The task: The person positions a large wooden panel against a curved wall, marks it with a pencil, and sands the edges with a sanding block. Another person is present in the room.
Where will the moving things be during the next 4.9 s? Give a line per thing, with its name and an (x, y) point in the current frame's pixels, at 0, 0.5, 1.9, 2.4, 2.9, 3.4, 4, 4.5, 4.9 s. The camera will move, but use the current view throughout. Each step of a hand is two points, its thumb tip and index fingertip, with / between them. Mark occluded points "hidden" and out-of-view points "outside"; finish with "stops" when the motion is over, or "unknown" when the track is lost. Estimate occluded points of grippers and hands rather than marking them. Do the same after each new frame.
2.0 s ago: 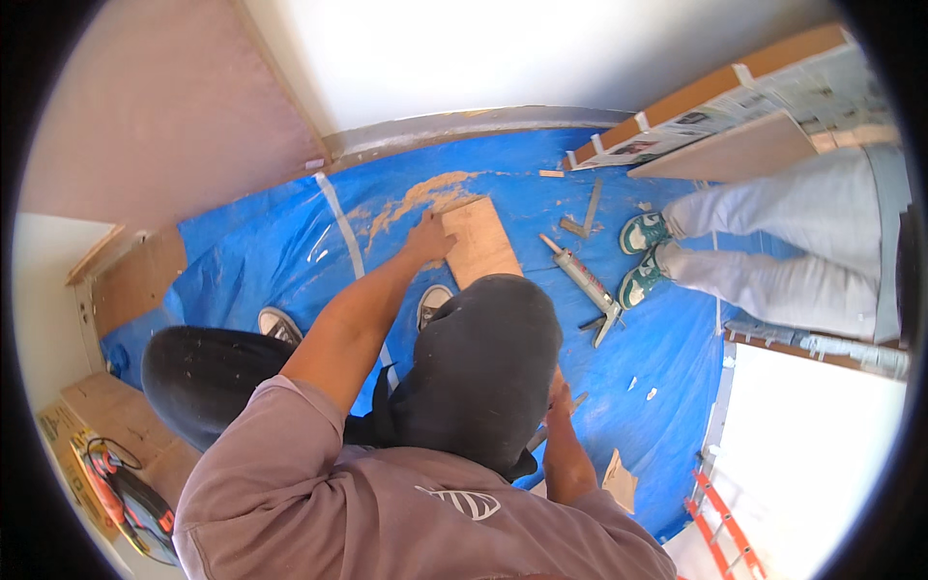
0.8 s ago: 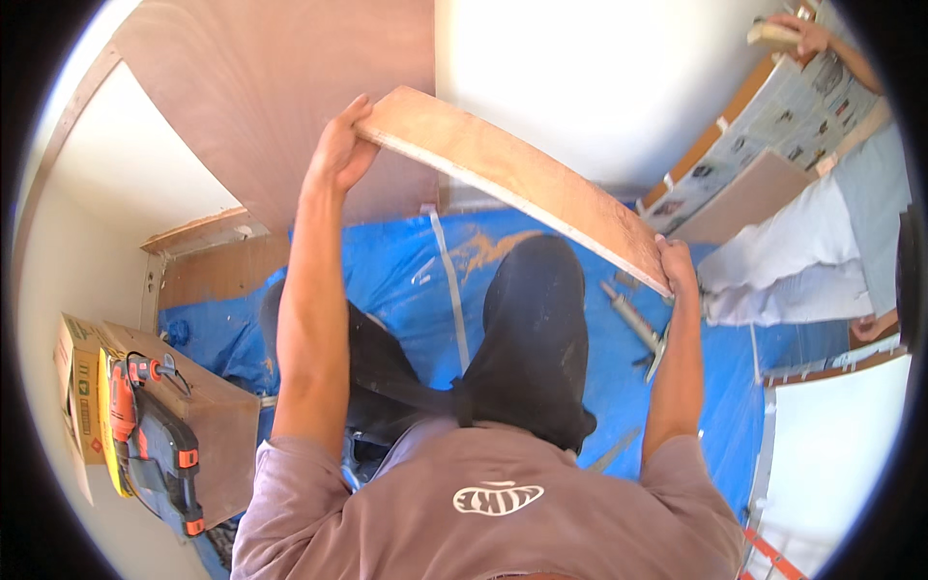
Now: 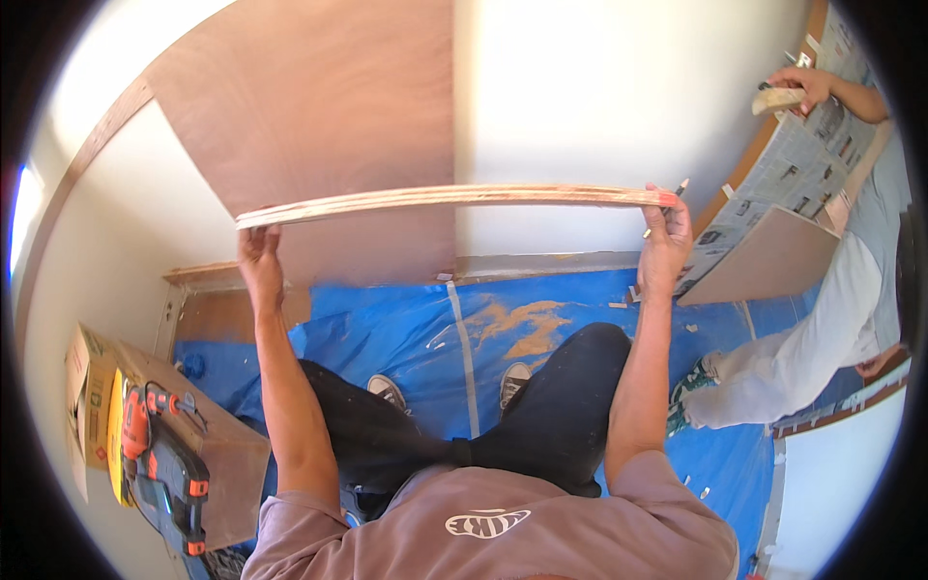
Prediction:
narrow plywood board: (457, 194) (449, 206) (304, 25) (297, 31) stops
dark pencil: (670, 206) (681, 220) outside outside outside outside stops
left hand: (274, 227)/(264, 208) (205, 245)/(200, 227) (159, 85)/(146, 97) (160, 87)/(147, 97) (159, 87)/(146, 96) (165, 87)/(148, 93) stops
right hand: (650, 205)/(658, 191) (647, 233)/(657, 217) outside outside outside outside stops

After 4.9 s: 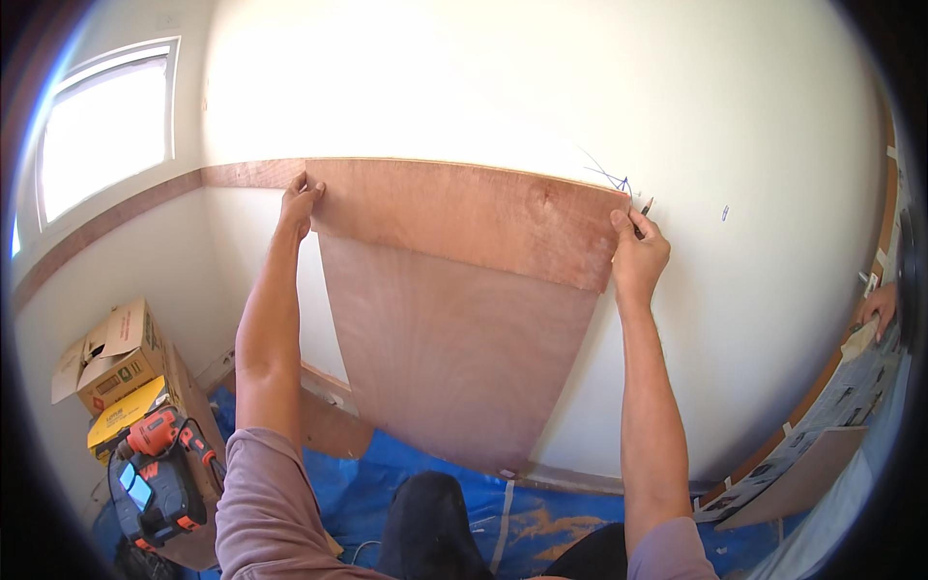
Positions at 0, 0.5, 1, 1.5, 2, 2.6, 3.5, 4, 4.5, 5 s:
dark pencil: (644, 215) (641, 213) (640, 213) (634, 214) (634, 215) (633, 210) (633, 218) (638, 210) (659, 208) (645, 191)
left hand: (322, 182)/(308, 173) (321, 183)/(305, 173) (319, 184)/(305, 173) (313, 183)/(298, 172) (312, 182)/(298, 173) (323, 181)/(300, 171) (361, 196)/(347, 185) (414, 195)/(341, 171) stops
right hand: (617, 215)/(622, 215) (614, 214)/(623, 211) (611, 215)/(623, 213) (606, 213)/(616, 209) (606, 214)/(615, 206) (606, 210)/(615, 208) (607, 218)/(619, 213) (610, 213)/(619, 209) (640, 217)/(644, 204) (657, 190)/(651, 194)

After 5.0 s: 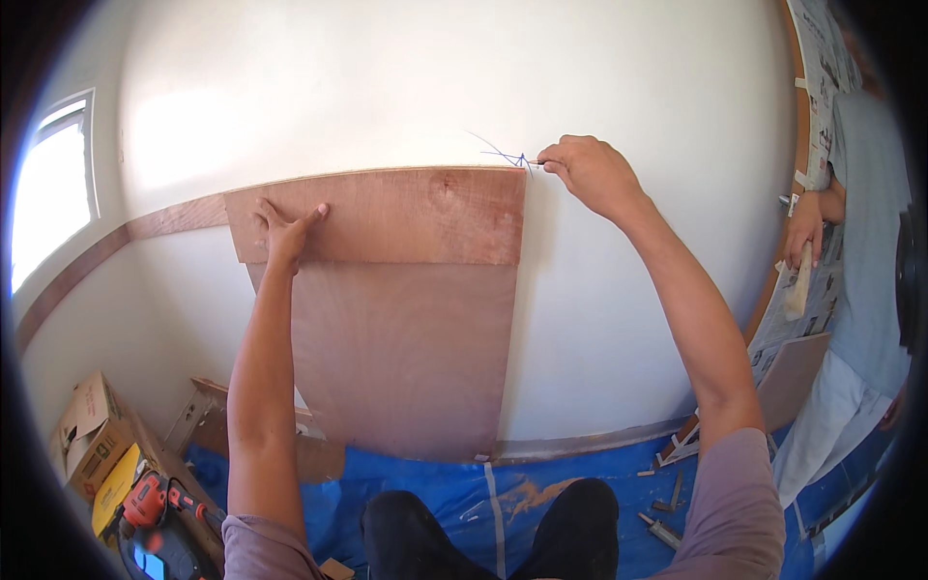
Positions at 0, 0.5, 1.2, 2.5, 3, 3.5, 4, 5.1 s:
narrow plywood board: (377, 216) (377, 217) (376, 217) (375, 218) (360, 220) (345, 230) (370, 221) (387, 308)
dark pencil: (542, 162) (537, 167) (520, 165) hidden hidden hidden hidden (536, 288)
left hand: (327, 207)/(260, 200) (329, 208)/(260, 201) (328, 209)/(259, 201) (332, 208)/(261, 202) (339, 204)/(266, 202) (329, 199)/(267, 200) (336, 205)/(263, 203) (296, 287)/(313, 297)
right hand: (554, 159)/(549, 164) (560, 165)/(542, 167) (542, 171)/(535, 169) (484, 166)/(484, 169) (325, 165)/(327, 167) (254, 171)/(252, 172) (312, 160)/(314, 157) (513, 300)/(528, 286)

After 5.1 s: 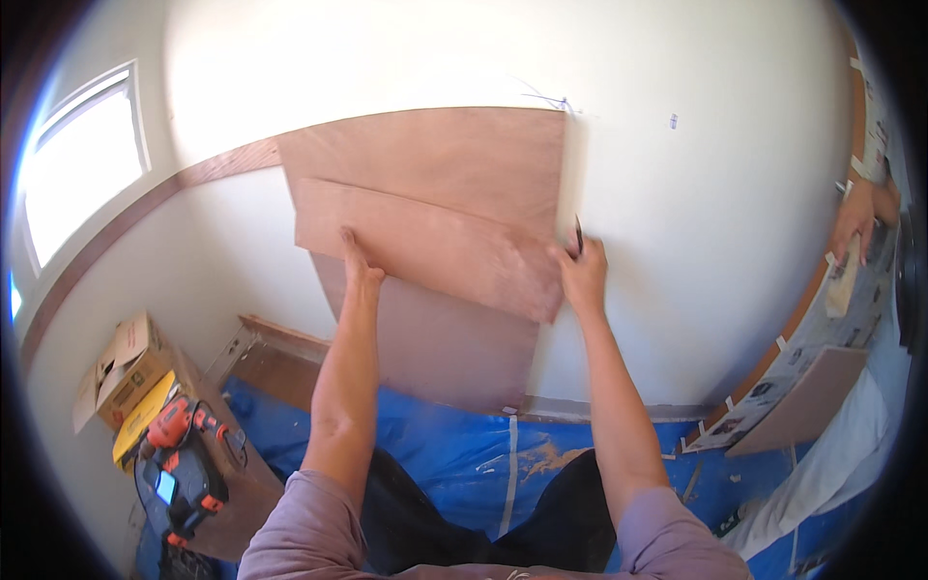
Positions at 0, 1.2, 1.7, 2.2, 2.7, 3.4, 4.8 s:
narrow plywood board: (428, 246) (507, 394) (563, 378) (704, 473) outside outside outside
dark pencil: (579, 239) (551, 391) (608, 363) (746, 461) (686, 570) hidden hidden
large plywood panel: (435, 297) (435, 297) (435, 297) (435, 297) (435, 297) (453, 269) hidden
left hand: (341, 223)/(359, 235) (499, 351)/(505, 356) (511, 378)/(505, 356) (512, 402)/(511, 378) (523, 406)/(524, 386) (568, 139)/(529, 86) unknown
right hand: (554, 249)/(571, 237) (524, 398)/(528, 386) (583, 365)/(590, 362) (730, 459)/(743, 446) outside/(680, 575) outside outside

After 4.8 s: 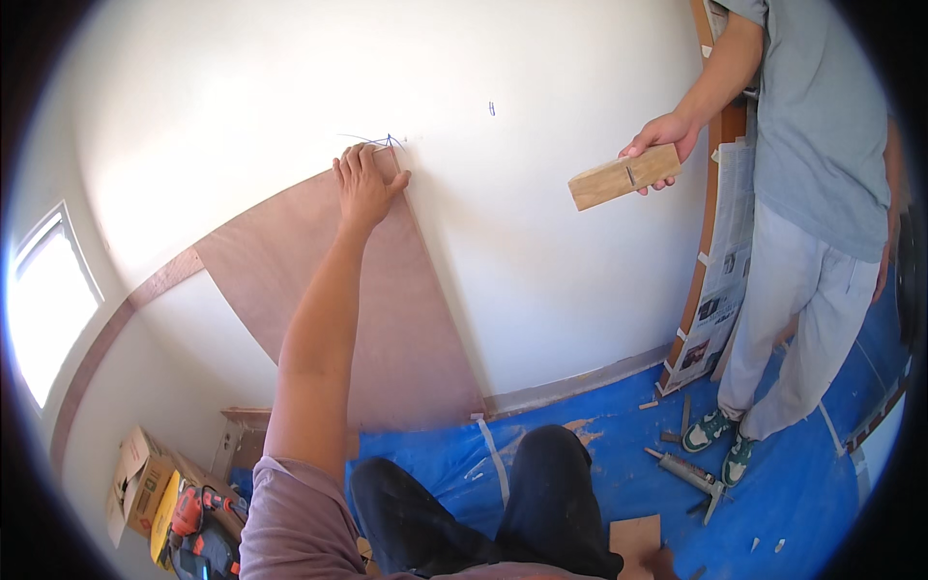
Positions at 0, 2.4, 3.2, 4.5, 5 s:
large plywood panel: hidden hidden (341, 343) (315, 366) (311, 372)
wooden sanding block: (625, 177) (509, 401) (532, 413) (503, 426) (551, 435)
right hand: (636, 557)/(655, 553) (509, 387)/(507, 390) (533, 398)/(535, 396) (505, 418)/(512, 405) (590, 436)/(602, 406)

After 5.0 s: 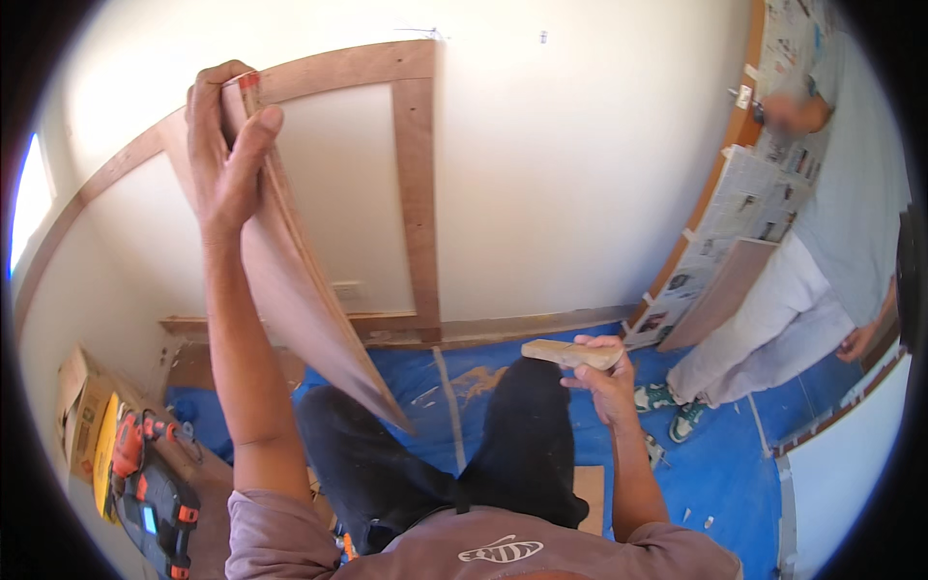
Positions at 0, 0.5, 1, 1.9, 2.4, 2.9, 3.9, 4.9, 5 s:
large plywood panel: (283, 268) (292, 292) (285, 284) (237, 248) (262, 181) (220, 146) (269, 268) (289, 259) (286, 258)
wooden sanding block: (571, 354) (583, 380) (576, 375) (443, 318) (438, 346) (424, 186) (228, 119) (209, 120) (211, 118)
left hand: (271, 113)/(245, 76) (276, 84)/(252, 40) (212, 44)/(241, 63) (181, 99)/(188, 108) (169, 133)/(192, 162) (232, 147)/(205, 159) (360, 319)/(375, 292) (385, 293)/(391, 271) (387, 291)/(392, 269)
right hand: (577, 368)/(590, 341) (596, 409)/(595, 378) (563, 398)/(575, 374) (445, 319)/(437, 321) (444, 344)/(437, 351) (430, 186)/(426, 195) (227, 122)/(248, 112) (209, 123)/(224, 115) (217, 121)/(231, 113)

